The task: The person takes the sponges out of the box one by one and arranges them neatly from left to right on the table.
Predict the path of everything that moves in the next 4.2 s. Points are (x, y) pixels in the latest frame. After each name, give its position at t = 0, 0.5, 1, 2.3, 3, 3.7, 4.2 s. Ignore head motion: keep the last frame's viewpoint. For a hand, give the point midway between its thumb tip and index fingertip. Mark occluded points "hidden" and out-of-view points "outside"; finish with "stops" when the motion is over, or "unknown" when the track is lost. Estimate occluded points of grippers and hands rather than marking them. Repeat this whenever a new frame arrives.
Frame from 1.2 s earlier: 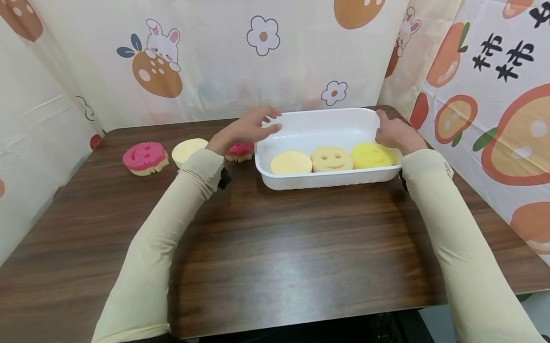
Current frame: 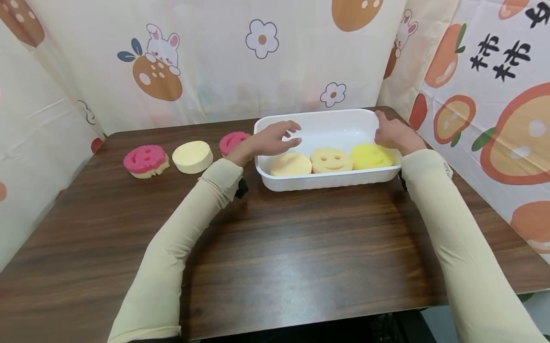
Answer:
left hand: (300, 135) (304, 140) (305, 145) (302, 159) stops

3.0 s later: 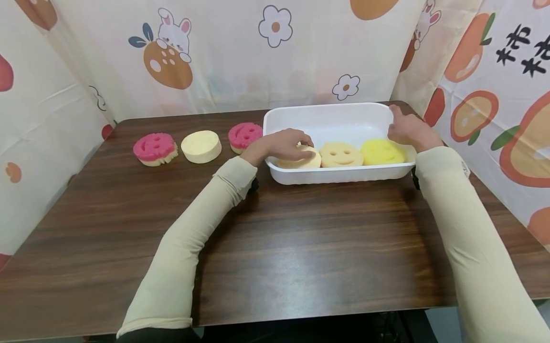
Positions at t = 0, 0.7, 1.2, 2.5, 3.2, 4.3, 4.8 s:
pale yellow round sponge: (300, 159) (300, 158) (300, 158) (300, 156) (301, 153) (293, 142) (287, 138)
left hand: (314, 153) (315, 153) (315, 151) (313, 139) (314, 134) (304, 120) (300, 116)

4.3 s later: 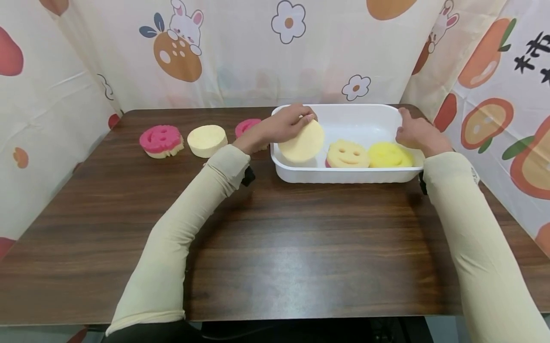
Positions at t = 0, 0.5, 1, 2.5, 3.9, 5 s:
pale yellow round sponge: (302, 141) (296, 137) (296, 133) (269, 127) (239, 142) (215, 154)
left hand: (315, 119) (311, 115) (309, 110) (277, 104) (247, 117) (224, 128)

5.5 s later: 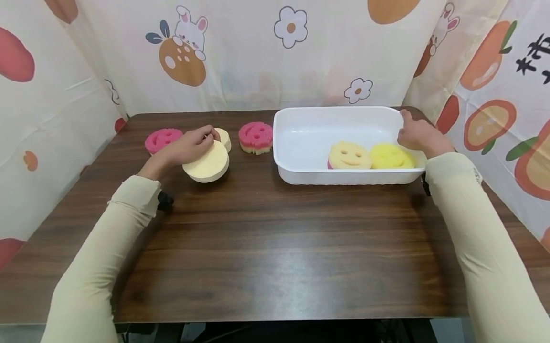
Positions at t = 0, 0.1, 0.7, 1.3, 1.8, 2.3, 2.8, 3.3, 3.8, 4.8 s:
pale yellow round sponge: (206, 161) (203, 163) (194, 170) (190, 173) (180, 177) (171, 177) (164, 176) (163, 177) (164, 179) (171, 176)
left hand: (214, 138) (212, 139) (201, 145) (194, 151) (185, 155) (176, 155) (170, 155) (169, 157) (170, 158) (174, 151)

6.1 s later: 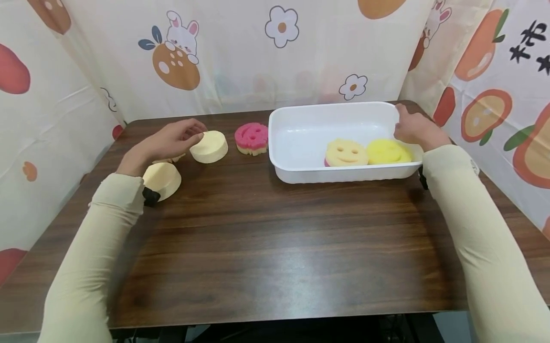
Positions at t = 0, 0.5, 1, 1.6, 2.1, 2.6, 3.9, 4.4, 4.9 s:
left hand: (202, 132) (219, 127) (236, 126) (256, 124) (268, 123) (279, 120) (319, 122) (333, 124) (339, 127)

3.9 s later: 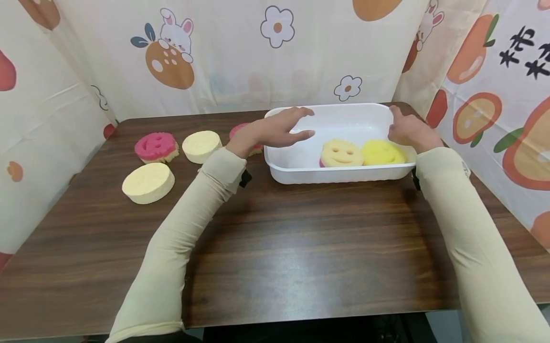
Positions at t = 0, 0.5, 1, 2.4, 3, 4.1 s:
left hand: (314, 123) (328, 125) (335, 128) (347, 138) (349, 138) (348, 144)

